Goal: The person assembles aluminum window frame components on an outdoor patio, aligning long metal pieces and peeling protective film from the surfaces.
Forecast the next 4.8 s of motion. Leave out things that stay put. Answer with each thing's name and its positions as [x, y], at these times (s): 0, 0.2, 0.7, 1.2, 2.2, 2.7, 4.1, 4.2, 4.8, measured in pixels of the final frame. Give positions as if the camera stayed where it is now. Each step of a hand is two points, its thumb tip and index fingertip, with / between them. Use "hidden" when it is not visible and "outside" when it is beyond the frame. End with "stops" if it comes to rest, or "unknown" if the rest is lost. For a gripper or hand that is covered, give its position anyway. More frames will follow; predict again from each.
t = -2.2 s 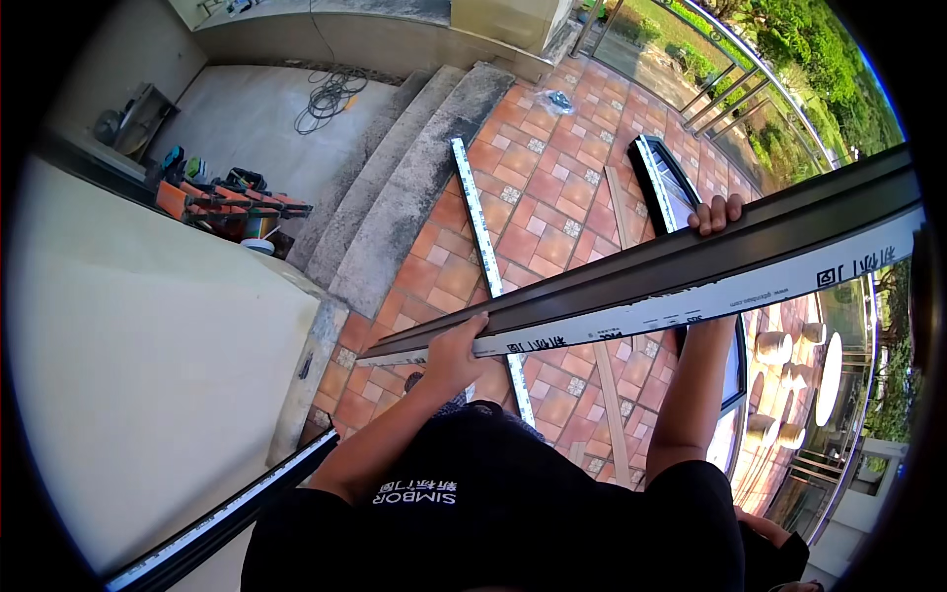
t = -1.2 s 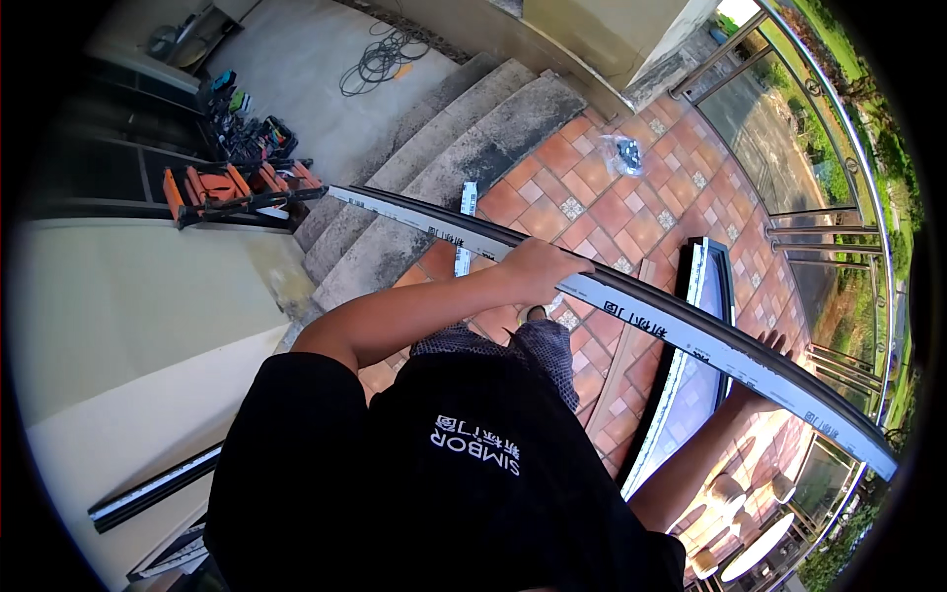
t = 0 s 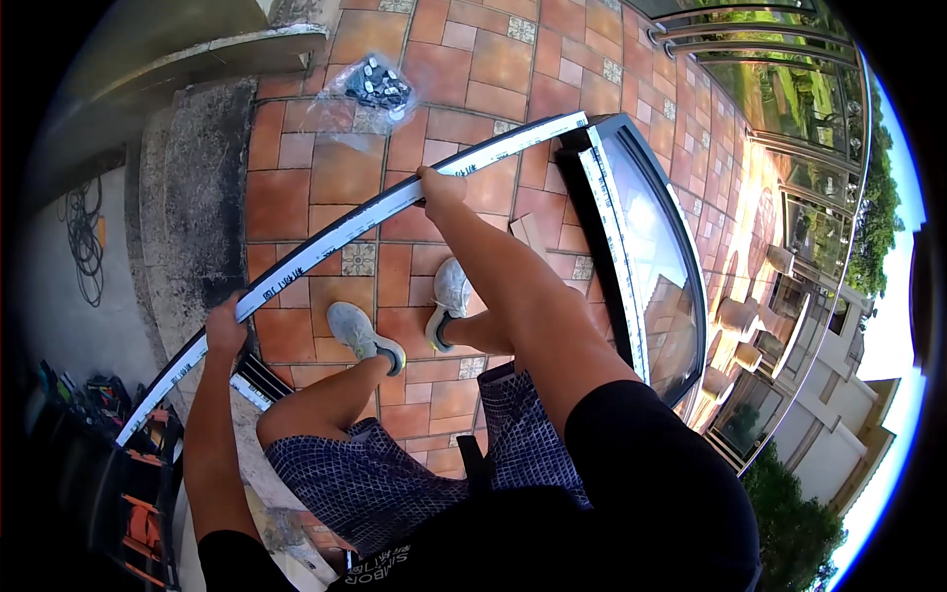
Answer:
long dark aluminum frame profile with white printed film: [337, 234] [339, 229] [358, 243] [304, 263] [266, 276] [244, 281] [306, 291] [317, 281] [348, 317]
long aluminum track profile with white printed film: [259, 385] [259, 385] [259, 385] [259, 385] [363, 511] [310, 541] [329, 569] stops
left hand: [239, 320]/[243, 293] [246, 305]/[251, 281] [329, 263]/[331, 254] [364, 415]/[340, 445] [356, 434]/[338, 437] [309, 464]/[295, 468] [247, 380]/[228, 364] [246, 379]/[229, 364] [274, 418]/[262, 408]
right hand: [420, 167]/[428, 176] [417, 170]/[427, 180] [413, 214]/[387, 177] [347, 242]/[332, 232] [311, 266]/[296, 247] [271, 286]/[252, 263] [320, 292]/[315, 285] [330, 279]/[327, 272] [362, 303]/[364, 302]

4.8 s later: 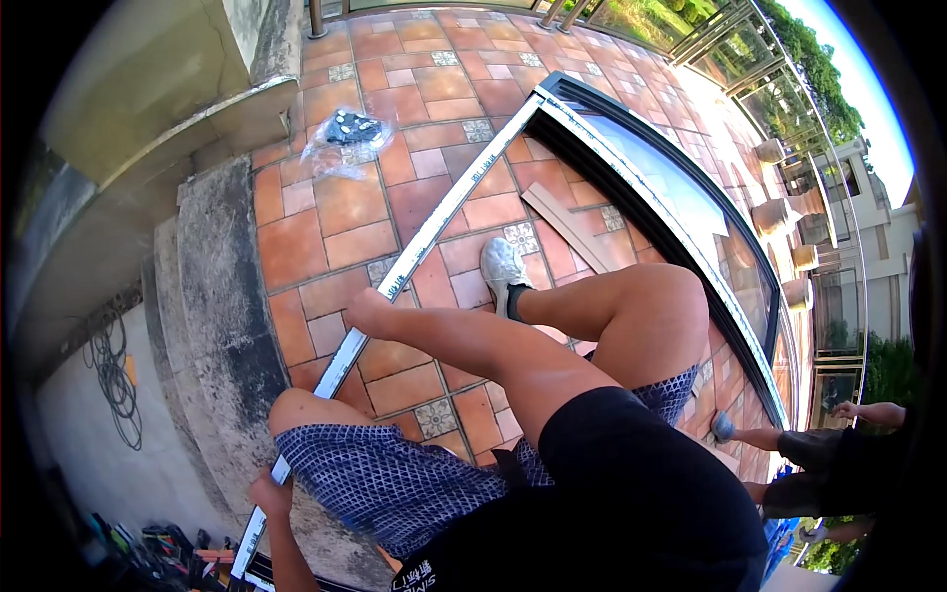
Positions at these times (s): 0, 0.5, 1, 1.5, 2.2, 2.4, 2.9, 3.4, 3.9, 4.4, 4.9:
long dark aluminum frame profile with white printed film: [352, 346] [312, 425] [314, 426] [315, 400] [279, 438] [292, 439] [319, 432] [348, 367] [355, 372] [355, 374] [342, 372]
long aluminum track profile with white printed film: [259, 574] [259, 574] [259, 574] outside outside outside outside outside stops
left hand: [288, 481]/[273, 469] [292, 474]/[287, 464] [295, 481]/[290, 471] [334, 591]/outside outside outside outside [311, 496]/[288, 484] [302, 519]/[286, 500] [295, 518]/[282, 500] [284, 516]/[269, 497]
right hand: [362, 321]/[365, 322] [391, 307]/[380, 309] [382, 314]/[373, 314] [373, 329]/[357, 319] [307, 418]/[288, 405] [316, 416]/[305, 404] [334, 405]/[325, 393] [366, 352]/[352, 350] [364, 356]/[362, 354] [362, 358]/[362, 356] [350, 353]/[351, 352]

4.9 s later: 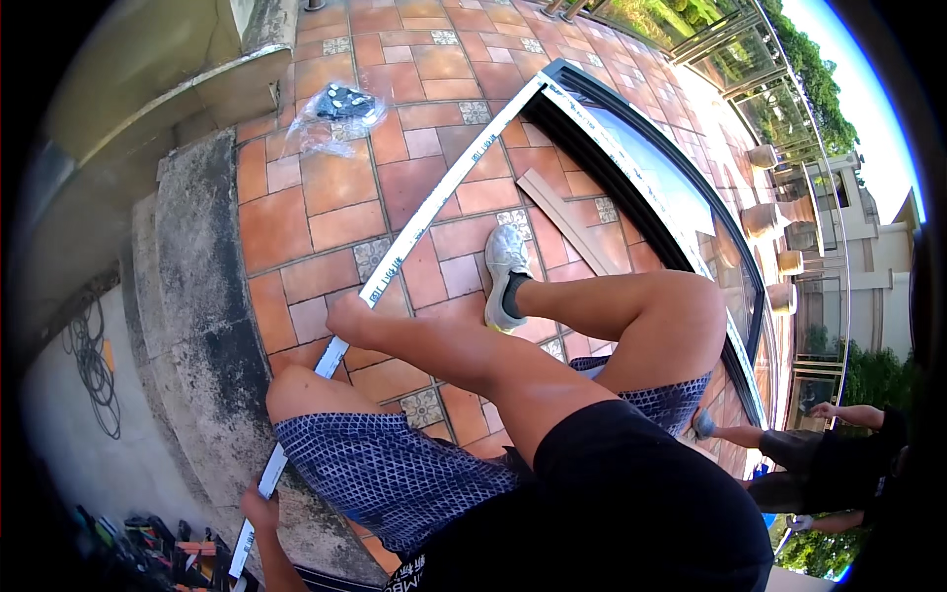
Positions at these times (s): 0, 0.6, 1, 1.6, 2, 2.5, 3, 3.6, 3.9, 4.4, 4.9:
long dark aluminum frame profile with white printed film: [337, 348] [339, 348] [373, 282] [330, 314] [425, 238] [425, 238] [495, 142] [537, 93] stops
left hand: [274, 495]/[259, 476] [294, 460]/[278, 436] [326, 370]/[319, 351] [265, 398]/[264, 372] [374, 245]/[355, 216] [501, 113]/[491, 102] [540, 94]/[539, 88] [539, 96]/[538, 92] [536, 100]/[533, 99] [538, 98]/[531, 89] [534, 102]/[527, 100]
right hand: [346, 328]/[347, 327] [348, 332]/[341, 326] [555, 234]/[545, 219] [623, 203]/[618, 183] [584, 159]/[591, 127] stops

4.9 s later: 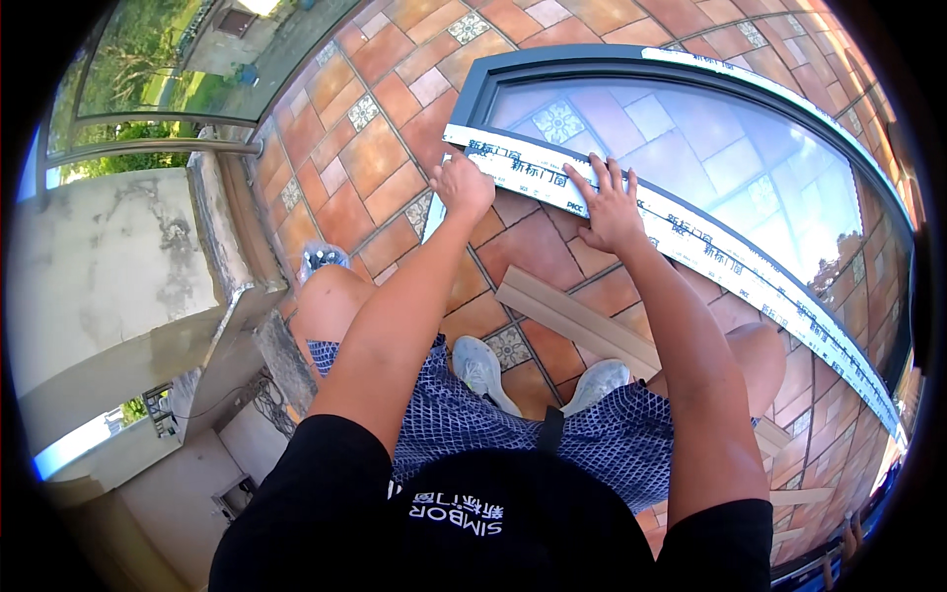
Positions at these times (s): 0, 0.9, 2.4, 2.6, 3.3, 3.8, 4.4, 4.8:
long dark aluminum frame profile with white printed film: [432, 222] [432, 222] [432, 222] [414, 321] [412, 314] [396, 292] [413, 277] [397, 313]
left hand: [474, 170]/[468, 166] [471, 156]/[464, 154] [457, 179]/[442, 163] [451, 176]/[429, 157] [443, 193]/[429, 174] [433, 144]/[418, 111] [429, 218]/[426, 199] [414, 225]/[406, 209]

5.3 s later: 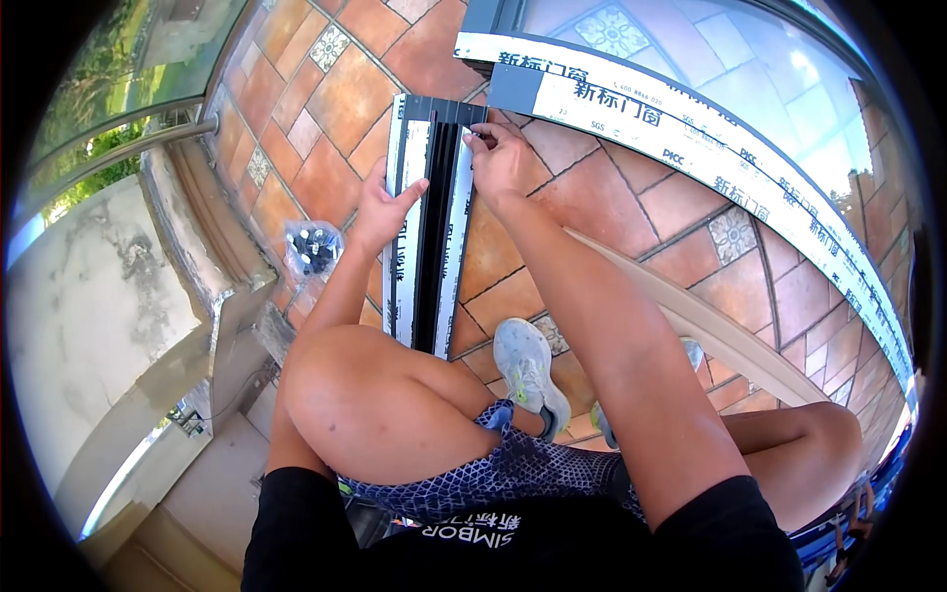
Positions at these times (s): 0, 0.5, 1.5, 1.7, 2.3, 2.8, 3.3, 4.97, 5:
right hand: [470, 140]/[476, 136] [476, 133]/[477, 132] [436, 142]/[441, 134] [420, 129]/[425, 124] [415, 120]/[418, 120] [412, 116]/[419, 117] [418, 114]/[424, 126] [444, 127]/[441, 126] [445, 133]/[443, 131]

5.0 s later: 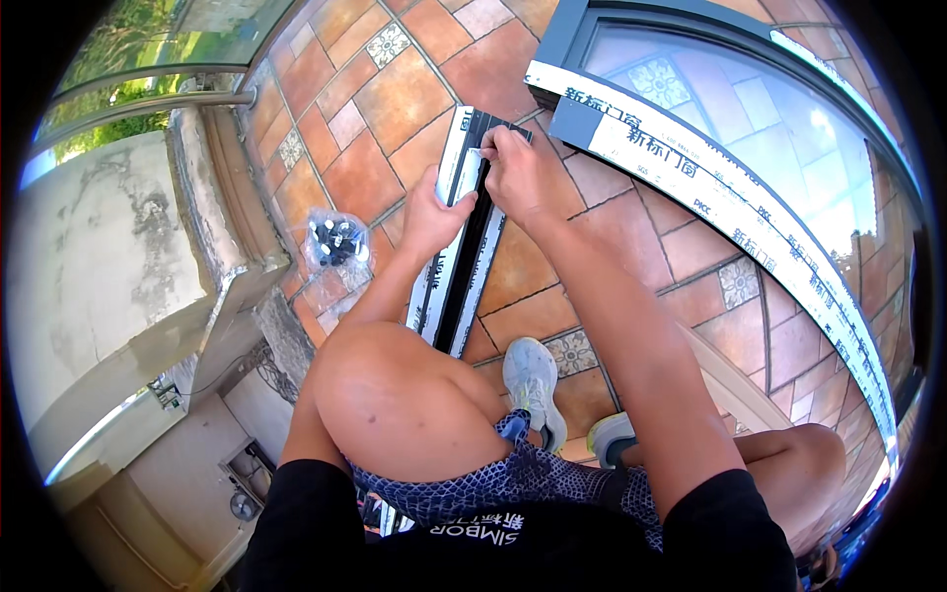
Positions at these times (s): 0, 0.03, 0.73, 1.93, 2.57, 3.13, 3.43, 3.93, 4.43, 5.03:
long dark aluminum frame profile with white printed film: [441, 326] [443, 325] [440, 327] [496, 195] [486, 211] [505, 197] [442, 350] [432, 377] [425, 383] [404, 348]
left hand: [471, 196]/[455, 178] [473, 196]/[457, 179] [469, 192]/[452, 178] [509, 212]/[488, 176] [507, 209]/[488, 173] [518, 211]/[497, 177] [524, 205]/[501, 177] [521, 197]/[504, 171] [514, 198]/[495, 180] [453, 186]/[437, 157]
right hand: [489, 149]/[488, 148] [489, 155]/[489, 153] [474, 188]/[479, 148] [609, 168]/[643, 110] [520, 166]/[516, 169] [546, 166]/[548, 181] [657, 191]/[681, 182] [636, 172]/[644, 125] [637, 171]/[640, 130] [645, 175]/[648, 133]

